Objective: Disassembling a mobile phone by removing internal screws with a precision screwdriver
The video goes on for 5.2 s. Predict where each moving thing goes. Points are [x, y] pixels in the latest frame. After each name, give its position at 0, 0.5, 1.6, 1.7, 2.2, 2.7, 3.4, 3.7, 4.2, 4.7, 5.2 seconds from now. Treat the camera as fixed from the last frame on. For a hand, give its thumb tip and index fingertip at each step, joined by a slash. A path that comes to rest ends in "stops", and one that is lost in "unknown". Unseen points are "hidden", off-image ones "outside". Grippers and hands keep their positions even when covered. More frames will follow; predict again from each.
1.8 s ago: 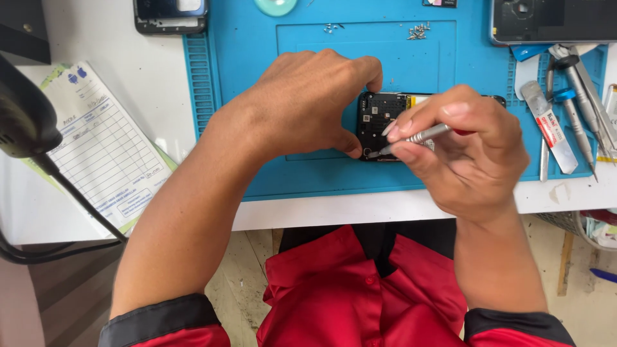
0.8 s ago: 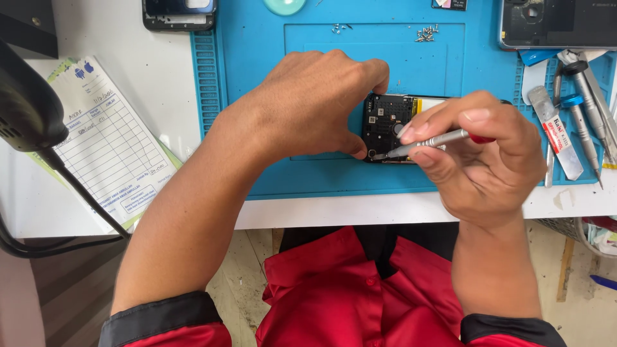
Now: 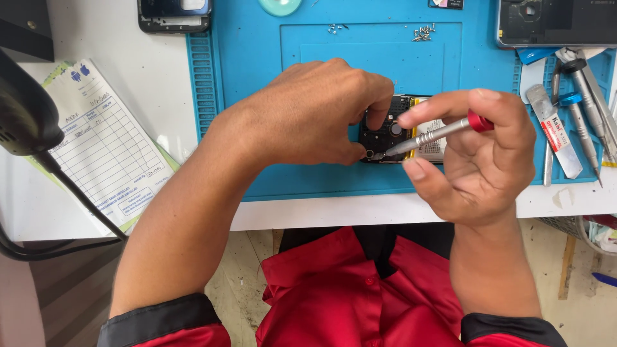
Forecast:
silver precision screwdriver with red cap: [432, 136] [434, 137] [438, 133] [442, 132] [462, 115] [449, 121] stops
left hand: [353, 150]/[368, 126] [353, 153]/[370, 127] [352, 159]/[365, 157] [353, 160]/[367, 157] [351, 131]/[358, 136] [348, 55]/[321, 70] [331, 27]/[320, 38] [368, 69]/[367, 69] [367, 113]/[376, 119] [369, 123]/[378, 132] [367, 110]/[375, 116]
right hand: [417, 151]/[478, 91] [413, 149]/[475, 102] [417, 144]/[484, 89] [418, 143]/[490, 84] [442, 119]/[531, 65] [430, 124]/[507, 74] [426, 127]/[488, 91] [426, 129]/[492, 84] [436, 118]/[496, 77] [423, 130]/[500, 77] [430, 123]/[498, 81]

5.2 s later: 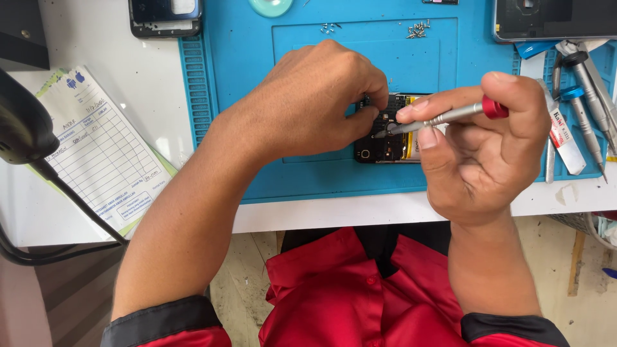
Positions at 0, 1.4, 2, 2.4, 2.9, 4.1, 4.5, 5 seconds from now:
silver precision screwdriver with red cap: [440, 119] [443, 115] [442, 112] [441, 119] [452, 118] [419, 126] [424, 119] [429, 113]
left hand: [359, 111]/[368, 118] [356, 129]/[372, 130] [358, 130]/[372, 132] [356, 131]/[372, 136] [358, 139]/[376, 137] [326, 28]/[323, 33] [359, 70]/[354, 69] [365, 92]/[366, 92]
right hand: [422, 124]/[488, 82] [424, 121]/[500, 68] [413, 124]/[504, 62] [419, 123]/[499, 73] [433, 126]/[524, 68] [401, 136]/[453, 103] [414, 127]/[467, 85] [421, 122]/[472, 72]

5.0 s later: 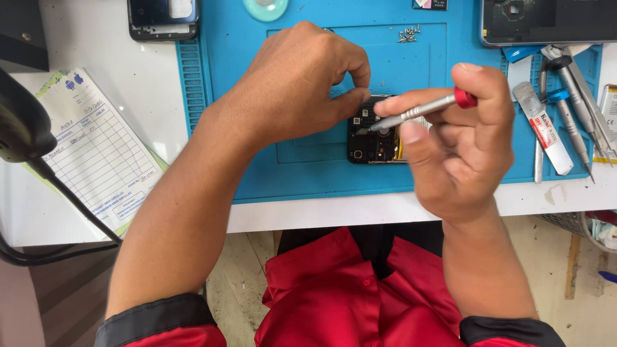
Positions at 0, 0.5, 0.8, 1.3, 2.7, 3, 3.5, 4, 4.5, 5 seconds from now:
silver precision screwdriver with red cap: [415, 113] [410, 116] [411, 118] [411, 119] [426, 113] [444, 101] [423, 111] [419, 111] [429, 105] [410, 110]
left hand: [356, 93]/[357, 94] [349, 111]/[355, 112] [348, 109]/[352, 110] [353, 118]/[356, 119] [339, 139]/[352, 136] [328, 104]/[336, 107] [336, 131]/[351, 130] [334, 133]/[344, 127] [333, 127]/[339, 125] [308, 30]/[301, 42]
right hand: [408, 121]/[455, 73] [393, 134]/[449, 82] [395, 135]/[450, 83] [389, 134]/[454, 86] [407, 123]/[484, 68] [428, 108]/[523, 55] [410, 118]/[483, 64] [403, 120]/[475, 67] [413, 116]/[489, 64] [390, 119]/[448, 84]

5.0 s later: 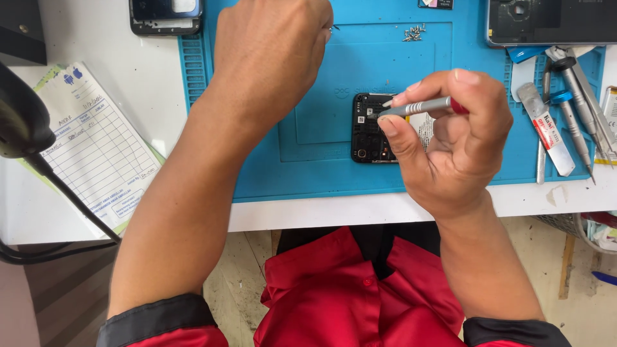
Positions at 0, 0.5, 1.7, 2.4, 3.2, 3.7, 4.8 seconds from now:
silver precision screwdriver with red cap: [418, 108] [430, 105] [427, 105] [435, 101] [438, 97] [435, 102] [426, 107]
left hand: [314, 27]/[307, 39] [334, 39]/[322, 38] [346, 117]/[363, 109] [347, 118]/[361, 111] [344, 120]/[363, 112] [345, 121]/[362, 111] [348, 122]/[362, 102]
right hand: [397, 117]/[459, 82] [400, 117]/[469, 76] [409, 112]/[478, 63] [416, 109]/[489, 60] [412, 113]/[500, 53] [413, 110]/[499, 59] [406, 114]/[484, 70]

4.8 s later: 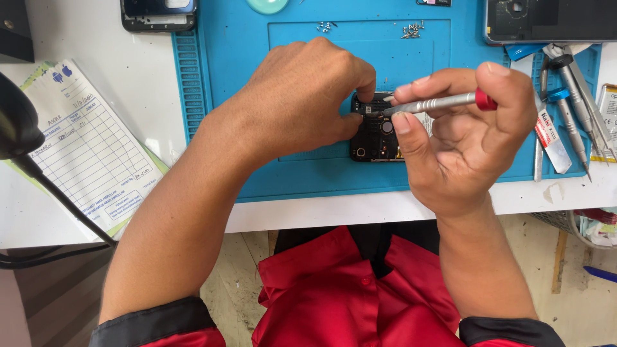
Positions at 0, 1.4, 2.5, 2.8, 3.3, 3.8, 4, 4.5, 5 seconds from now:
silver precision screwdriver with red cap: [430, 105] [445, 101] [404, 96] [398, 73] [407, 74] [421, 64] [420, 65] [425, 64] [425, 67]
left hand: [349, 120]/[362, 101] [349, 119]/[362, 104] [294, 37]/[300, 45] [306, 31]/[306, 41] [344, 53]/[330, 49] [351, 71]/[335, 72] stops
right hand: [409, 113]/[490, 68] [426, 110]/[521, 58] [381, 104]/[433, 68] [376, 86]/[404, 35] [382, 90]/[425, 36] [400, 71]/[450, 17] [391, 88]/[449, 22] [406, 76]/[462, 9] [401, 79]/[466, 11]

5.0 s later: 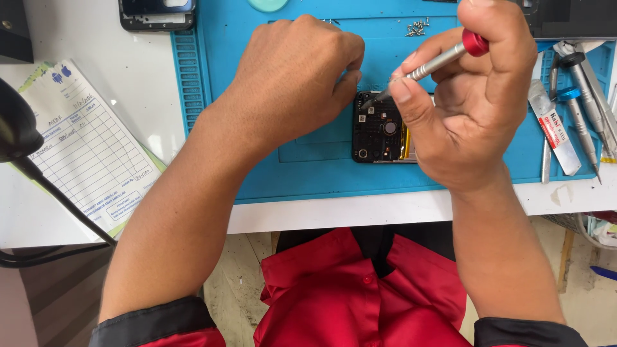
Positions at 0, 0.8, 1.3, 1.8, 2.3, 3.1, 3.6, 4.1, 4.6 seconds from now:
silver precision screwdriver with red cap: [425, 69] [426, 69] [429, 70] [430, 72] [427, 53] [413, 58] [434, 46] [438, 53] [426, 64]
left hand: [349, 72]/[339, 73] [347, 92]/[354, 94] [341, 110]/[361, 102] [342, 113]/[359, 100] [336, 84]/[346, 84] [336, 81]/[346, 84] [351, 105]/[356, 108] [315, 52]/[317, 48] [299, 26]/[306, 30]
right hand: [401, 81]/[468, 11] [398, 84]/[469, 5] [409, 82]/[484, 5] [411, 81]/[488, 6] [410, 57]/outside [399, 60]/[462, 3] [419, 60]/outside [427, 57]/outside [393, 72]/[461, 17]

